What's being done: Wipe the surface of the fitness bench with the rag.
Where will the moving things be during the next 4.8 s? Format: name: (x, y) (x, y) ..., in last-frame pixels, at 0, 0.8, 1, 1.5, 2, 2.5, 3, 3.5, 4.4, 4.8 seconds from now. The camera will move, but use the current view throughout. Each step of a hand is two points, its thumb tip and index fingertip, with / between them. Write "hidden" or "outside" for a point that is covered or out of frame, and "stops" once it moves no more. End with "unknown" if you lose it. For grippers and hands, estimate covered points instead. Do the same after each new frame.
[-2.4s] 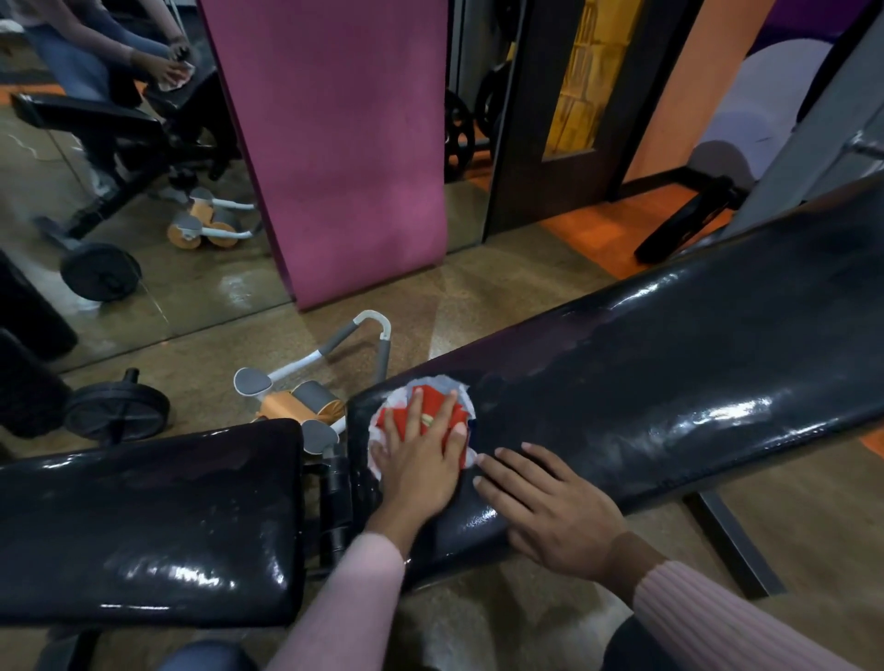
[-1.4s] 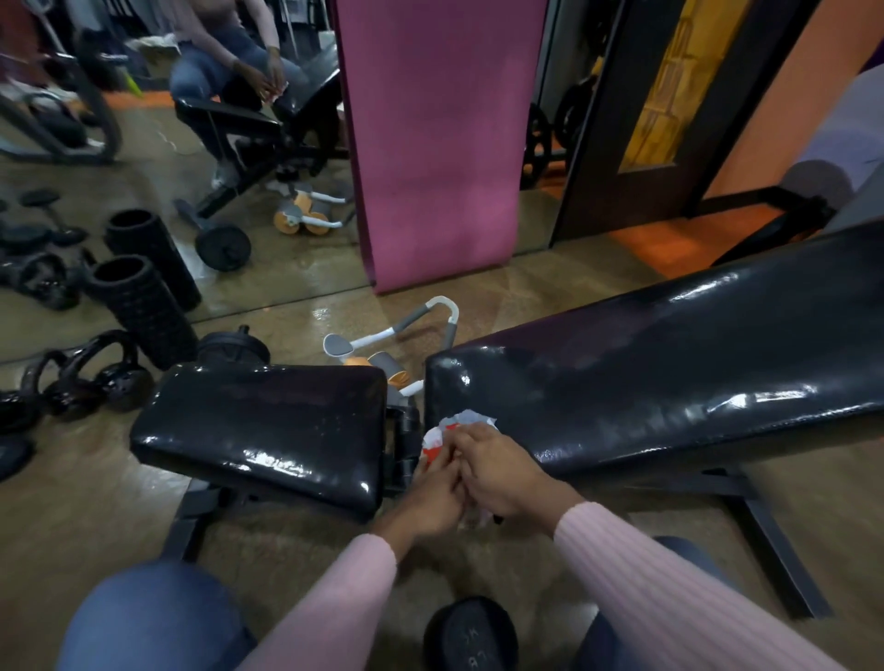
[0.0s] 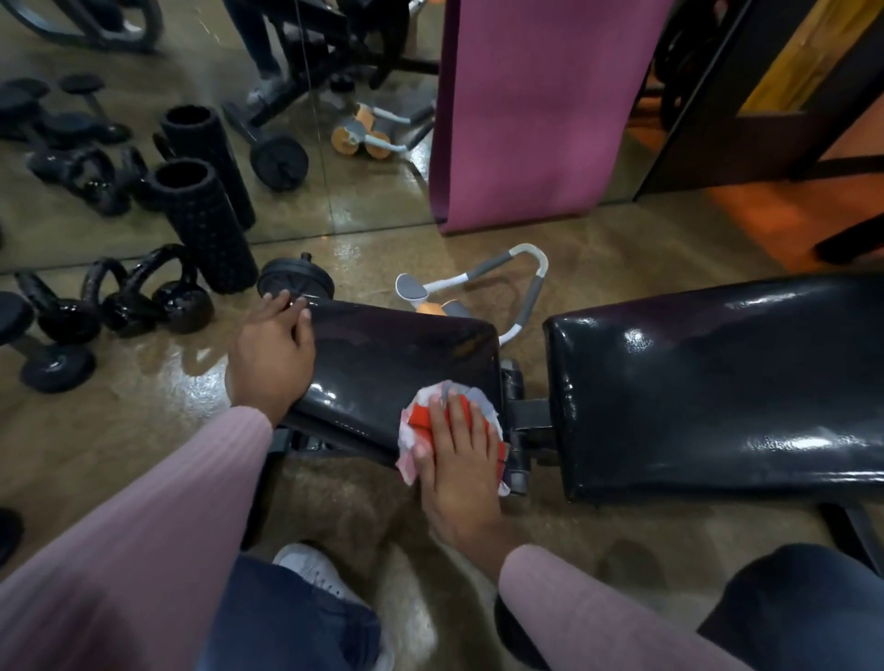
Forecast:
red and white rag: (450, 436) (483, 415) (457, 414) (447, 403) (461, 388) (465, 385) (464, 386) (469, 398) (471, 411) (469, 437)
left hand: (300, 311)/(297, 302) (299, 311)/(296, 302) (298, 312)/(296, 302) (299, 313)/(296, 303) (311, 325)/(299, 305) stops
right hand: (427, 441)/(438, 393) (475, 399)/(491, 372) (436, 427)/(440, 380) (414, 404)/(425, 359) (432, 391)/(445, 352) (437, 378)/(452, 345) (431, 384)/(445, 346) (442, 387)/(460, 354) (457, 394)/(470, 361) (463, 435)/(465, 389)

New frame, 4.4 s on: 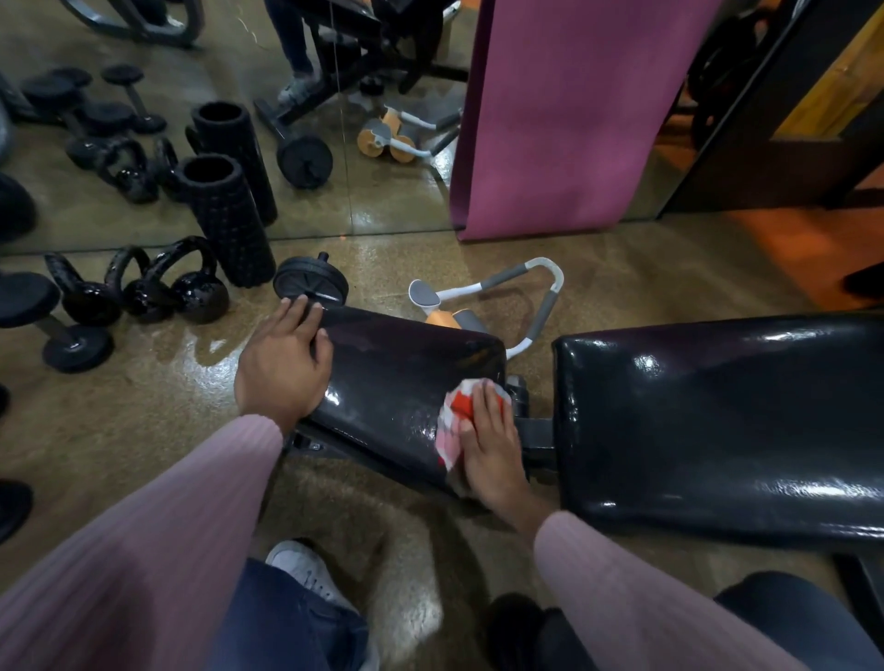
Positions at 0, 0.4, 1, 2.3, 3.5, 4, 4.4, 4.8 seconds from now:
red and white rag: (472, 427) (468, 454) (482, 440) (464, 398) (466, 411) (466, 399) (468, 365) (473, 354)
right hand: (460, 409)/(475, 376) (462, 452)/(468, 405) (476, 423)/(490, 388) (440, 394)/(448, 357) (454, 419)/(456, 375) (457, 406)/(459, 364) (449, 365)/(458, 336) (460, 343)/(471, 326)

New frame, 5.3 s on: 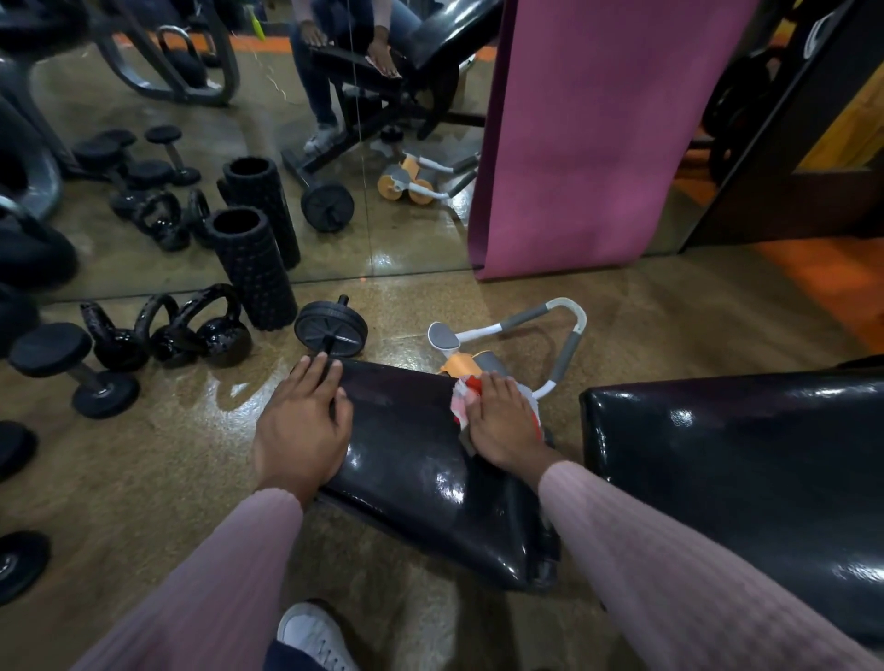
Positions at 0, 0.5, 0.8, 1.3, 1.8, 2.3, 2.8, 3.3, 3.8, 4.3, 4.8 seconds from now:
red and white rag: (492, 408) (492, 410) (488, 444) (476, 444) (469, 441) (452, 419) (445, 412) (448, 417) (433, 426) (452, 429) (442, 454)
right hand: (472, 387)/(483, 372) (476, 391)/(486, 375) (473, 449)/(473, 405) (458, 444)/(451, 404) (452, 449)/(445, 399) (438, 433)/(437, 390) (425, 420)/(424, 379) (426, 434)/(425, 388) (408, 441)/(408, 391) (426, 447)/(426, 399) (418, 469)/(418, 416)

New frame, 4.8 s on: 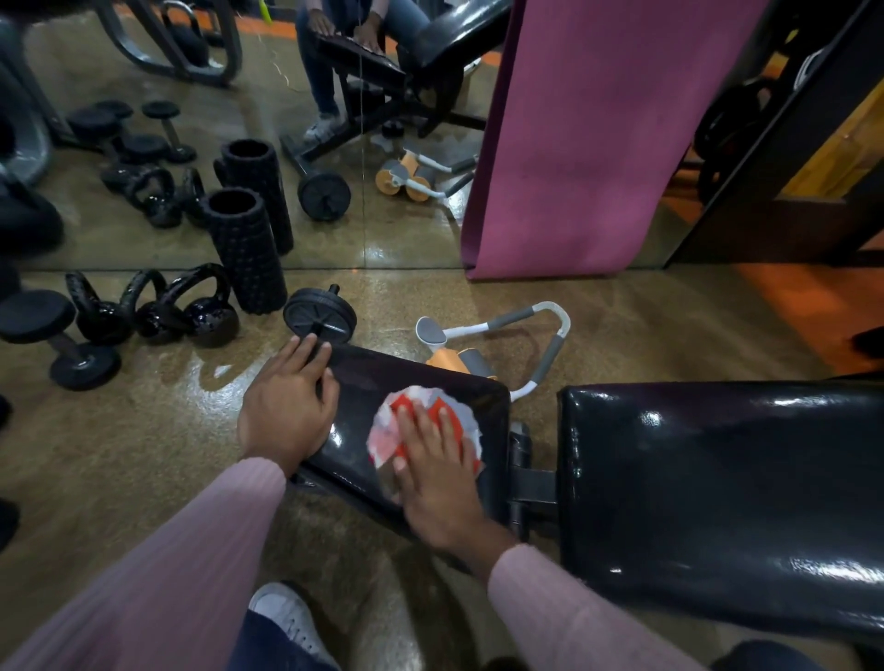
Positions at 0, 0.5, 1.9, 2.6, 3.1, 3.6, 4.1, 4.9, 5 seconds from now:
red and white rag: (423, 437) (425, 438) (441, 460) (382, 434) (377, 419) (380, 415) (409, 417) (374, 443) (421, 414)
right hand: (398, 450)/(401, 400) (397, 455)/(401, 403) (419, 465)/(417, 417) (353, 457)/(348, 405) (344, 441)/(341, 386) (355, 426)/(353, 375) (381, 419)/(381, 376) (370, 447)/(365, 398) (407, 409)/(407, 373)

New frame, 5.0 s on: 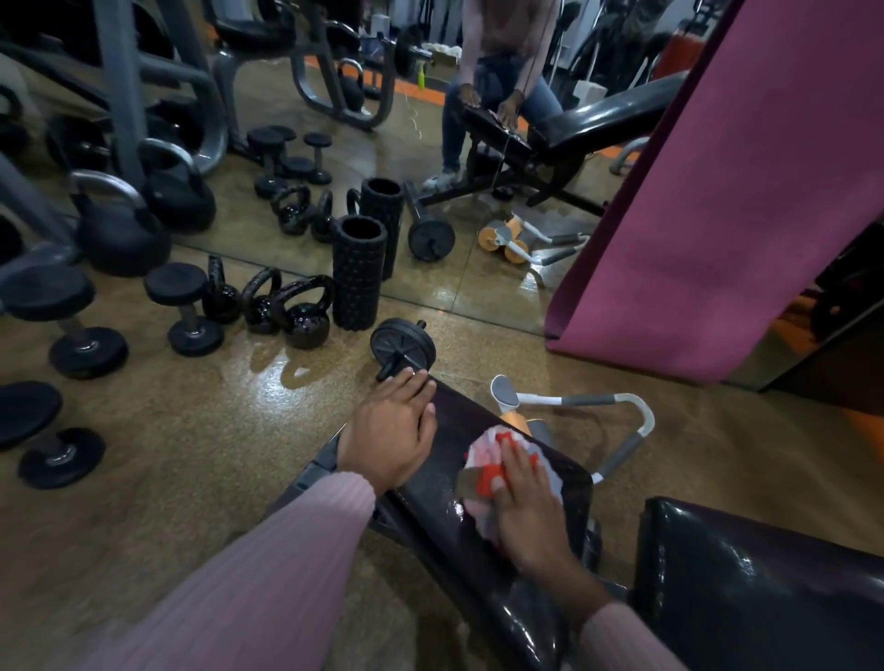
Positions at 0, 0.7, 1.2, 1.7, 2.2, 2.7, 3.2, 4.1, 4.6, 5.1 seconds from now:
red and white rag: (507, 479) (490, 441) (458, 448) (469, 457) (475, 480) (459, 463) (454, 472) (420, 409) (422, 414) (437, 431)
left hand: (430, 405)/(427, 382) (441, 406)/(436, 372) (485, 481)/(499, 439) (509, 476)/(508, 433) (517, 517)/(517, 470) (500, 485)/(501, 443) (492, 494)/(496, 447) (454, 413)/(449, 380) (459, 418)/(456, 385) (469, 442)/(469, 407)
right hand: (494, 470)/(501, 432) (461, 422)/(468, 388) (579, 521)/(593, 496) (545, 550)/(562, 510) (549, 550)/(568, 512) (552, 552)/(572, 514) stops

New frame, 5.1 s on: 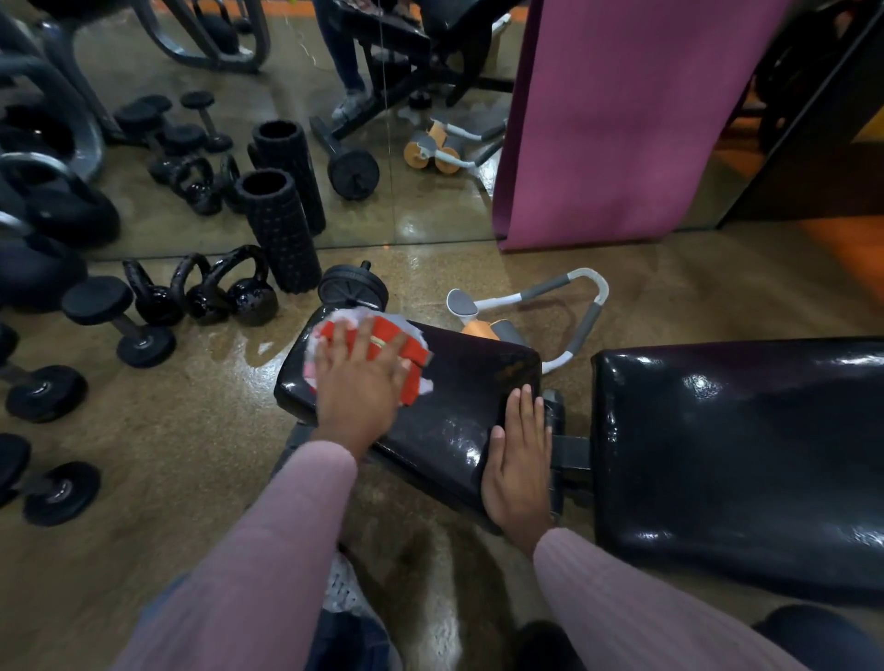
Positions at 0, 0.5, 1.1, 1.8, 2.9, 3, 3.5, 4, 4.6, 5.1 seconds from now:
red and white rag: (366, 357) (379, 379) (357, 376) (345, 379) (334, 375) (341, 391) (311, 375) (336, 369) (326, 376) (348, 368)
left hand: (399, 357)/(393, 326) (415, 384)/(412, 349) (403, 380)/(393, 341) (389, 390)/(371, 350) (373, 381)/(360, 343) (395, 399)/(380, 357) (349, 377)/(331, 334) (379, 380)/(364, 338) (374, 387)/(358, 345) (388, 372)/(378, 335)

